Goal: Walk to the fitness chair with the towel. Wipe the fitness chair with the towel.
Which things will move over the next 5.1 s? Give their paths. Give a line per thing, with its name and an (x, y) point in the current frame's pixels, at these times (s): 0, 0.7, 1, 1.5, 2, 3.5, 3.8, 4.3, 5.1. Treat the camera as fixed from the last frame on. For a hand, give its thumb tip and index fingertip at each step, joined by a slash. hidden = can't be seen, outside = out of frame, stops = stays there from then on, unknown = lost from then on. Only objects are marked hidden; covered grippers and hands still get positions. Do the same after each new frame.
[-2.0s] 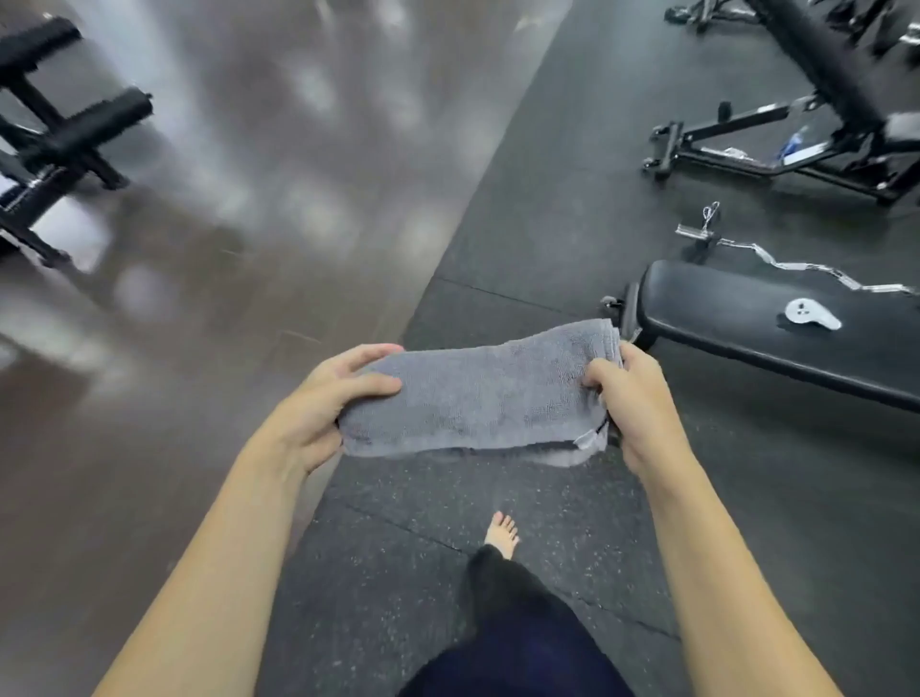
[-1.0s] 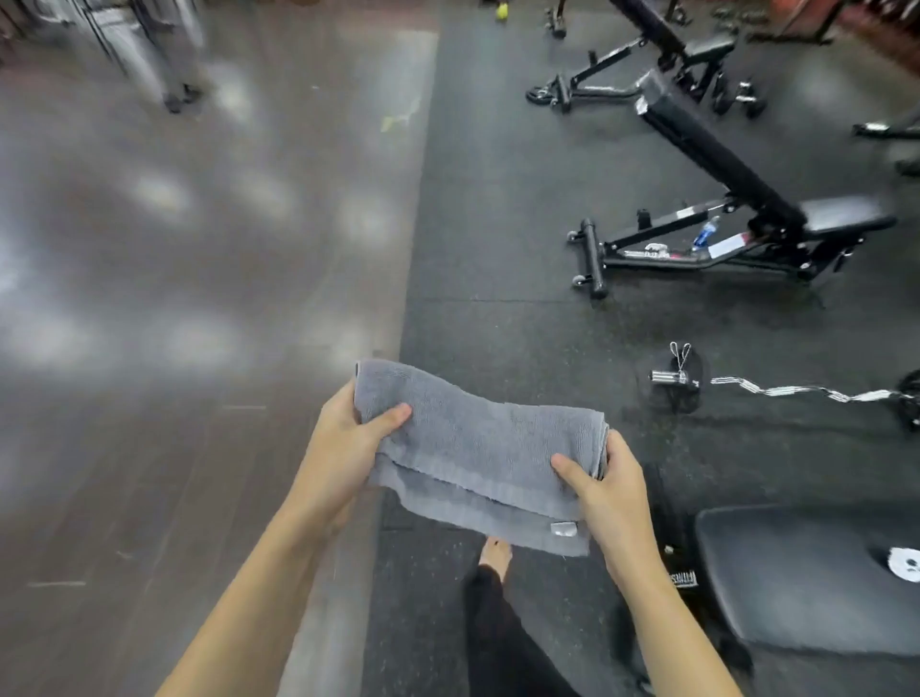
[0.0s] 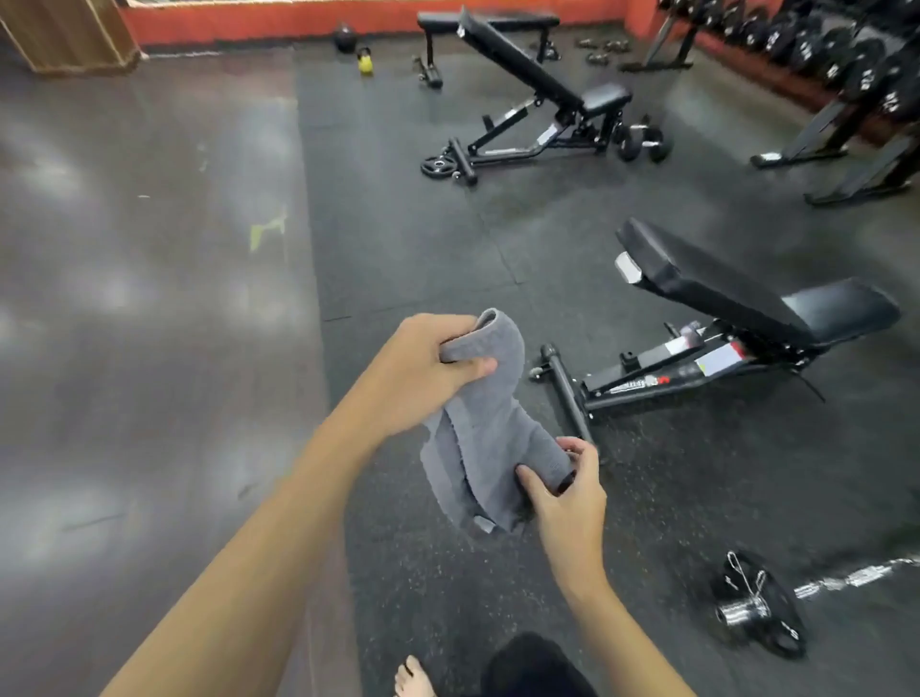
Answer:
gray towel: (487, 428) (565, 90) (581, 95) (622, 135) (693, 201) (661, 231) (660, 233) (718, 268) (688, 257)
left hand: (485, 364)/(456, 372) (589, 60)/(562, 72) (577, 66)/(588, 70) (609, 126)/(609, 135) (680, 189)/(694, 195) (711, 246)/(712, 248) (714, 258)/(722, 262) (740, 269)/(746, 276) (737, 279)/(746, 293)
right hand: (520, 469)/(548, 447) (523, 113)/(578, 83) (575, 101)/(597, 110) (647, 137)/(661, 136) (707, 209)/(725, 215) (679, 247)/(675, 251) (673, 246)/(665, 241) (728, 268)/(735, 277) (700, 266)/(708, 274)

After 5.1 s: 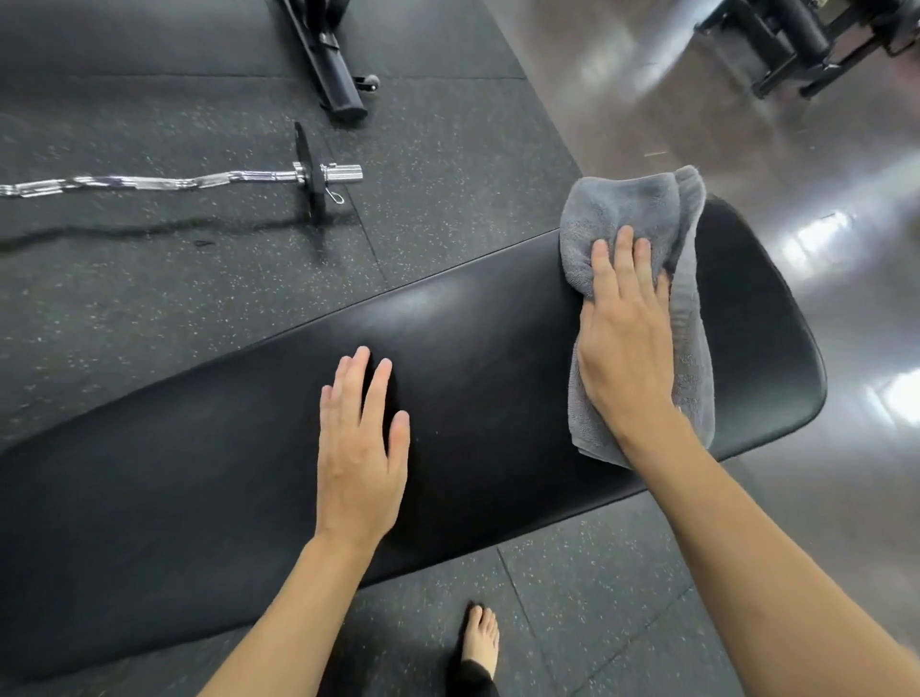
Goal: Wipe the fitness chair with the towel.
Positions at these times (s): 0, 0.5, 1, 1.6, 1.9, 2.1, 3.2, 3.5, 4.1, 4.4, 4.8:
gray towel: (640, 313) (552, 389) (658, 378) (294, 459) (264, 461) (145, 506) outside outside outside outside outside
left hand: (393, 412)/(380, 366) (381, 402)/(347, 349) (422, 408)/(393, 351) (142, 508)/(131, 456) (110, 520)/(84, 472) (41, 540)/(30, 493) outside outside outside outside outside
right hand: (602, 299)/(609, 245) (519, 396)/(511, 337) (623, 369)/(633, 315) (268, 458)/(258, 404) (232, 450)/(232, 399) (107, 508)/(104, 455) outside outside outside outside outside

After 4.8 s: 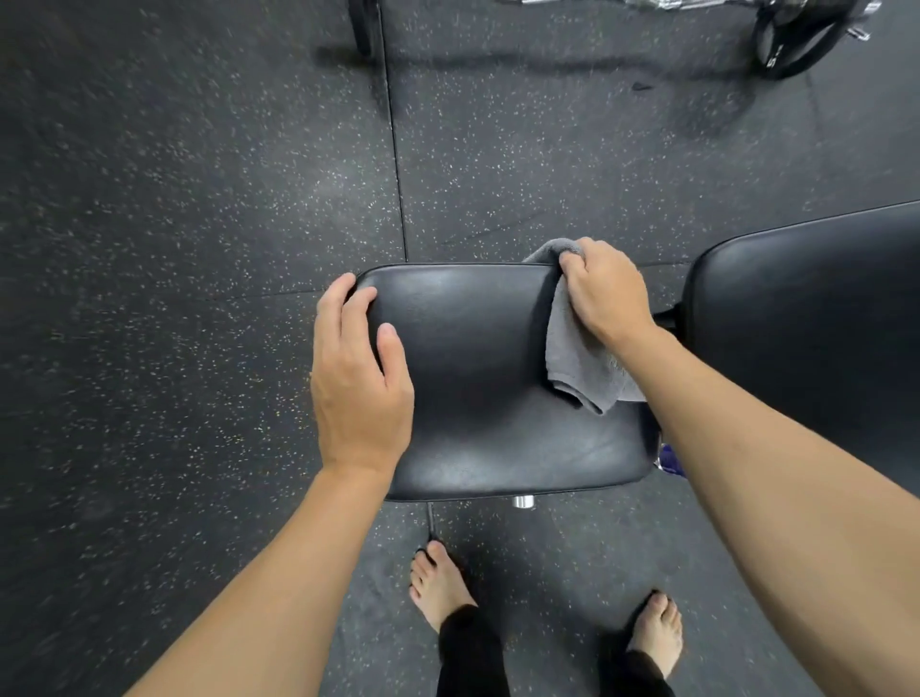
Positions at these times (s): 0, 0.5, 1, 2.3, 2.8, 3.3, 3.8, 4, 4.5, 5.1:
gray towel: (586, 333) (392, 348) (431, 455) (551, 342) outside (765, 287) outside outside outside outside
left hand: (375, 327)/(366, 293) (270, 294)/(291, 276) (392, 346)/(394, 316) (469, 348)/(458, 290) (615, 315)/(592, 280) (704, 316)/(697, 282) outside/(898, 215) (919, 298)/(893, 215) outside/(900, 237) outside
right hand: (576, 252)/(573, 274) (300, 350)/(290, 329) (412, 495)/(351, 495) (509, 341)/(492, 298) outside (710, 249)/(699, 243) outside outside outside outside

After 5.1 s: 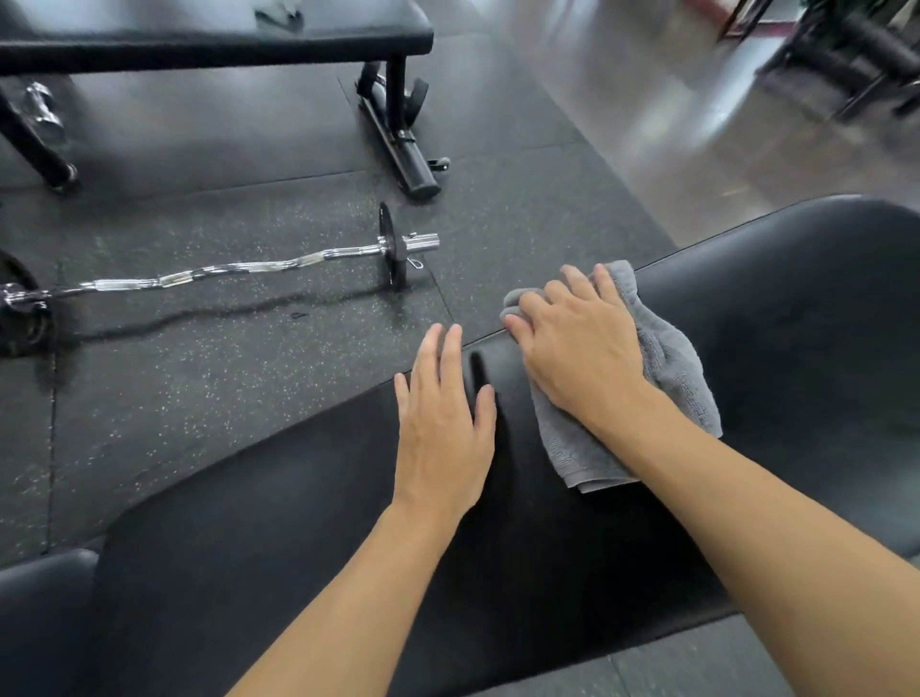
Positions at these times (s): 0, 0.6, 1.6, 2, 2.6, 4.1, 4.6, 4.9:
gray towel: (618, 377) (917, 290) outside (835, 445) (594, 516) (254, 672) (581, 552) (788, 495)
left hand: (483, 384)/(452, 327) (621, 316)/(592, 287) (648, 335)/(622, 281) (664, 380)/(641, 317) (478, 544)/(457, 474) (164, 667)/(168, 604) (461, 519)/(469, 460) (604, 422)/(583, 359)
right hand: (514, 311)/(532, 306) (849, 206)/(822, 175) outside (794, 476)/(772, 427) (523, 543)/(508, 475) outside (614, 645)/(555, 595) (770, 575)/(744, 497)

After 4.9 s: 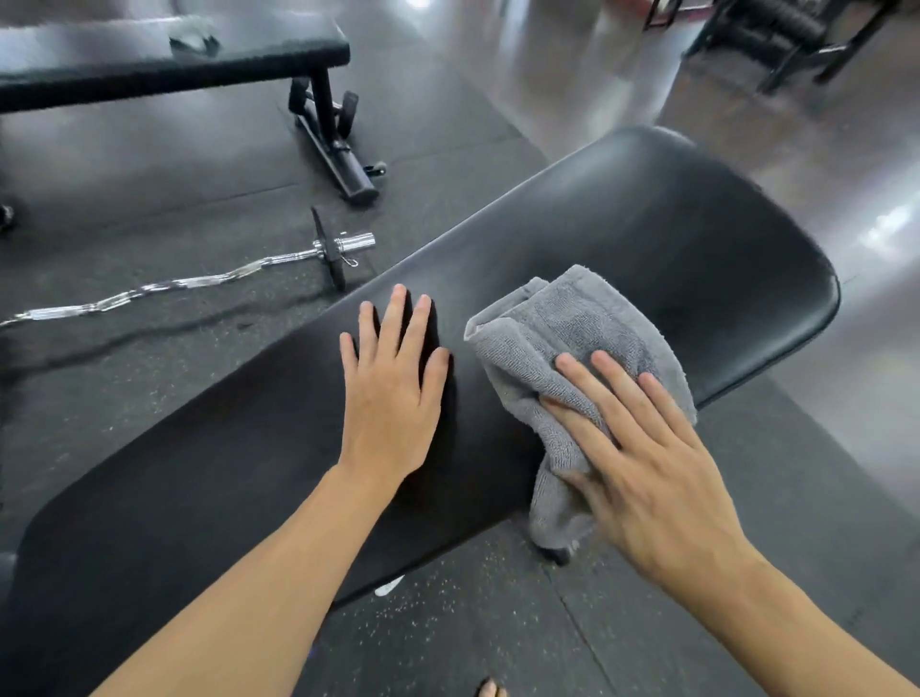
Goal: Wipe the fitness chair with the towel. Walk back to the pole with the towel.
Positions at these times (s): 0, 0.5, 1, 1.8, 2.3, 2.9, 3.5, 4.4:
gray towel: (582, 385) (683, 221) (712, 208) hidden hidden hidden outside outside
left hand: (434, 348)/(420, 298) (494, 275)/(474, 230) (688, 59)/(623, 111) unknown
right hand: (568, 455)/(553, 395) (672, 141)/(661, 120) (737, 226)/(686, 160) unknown

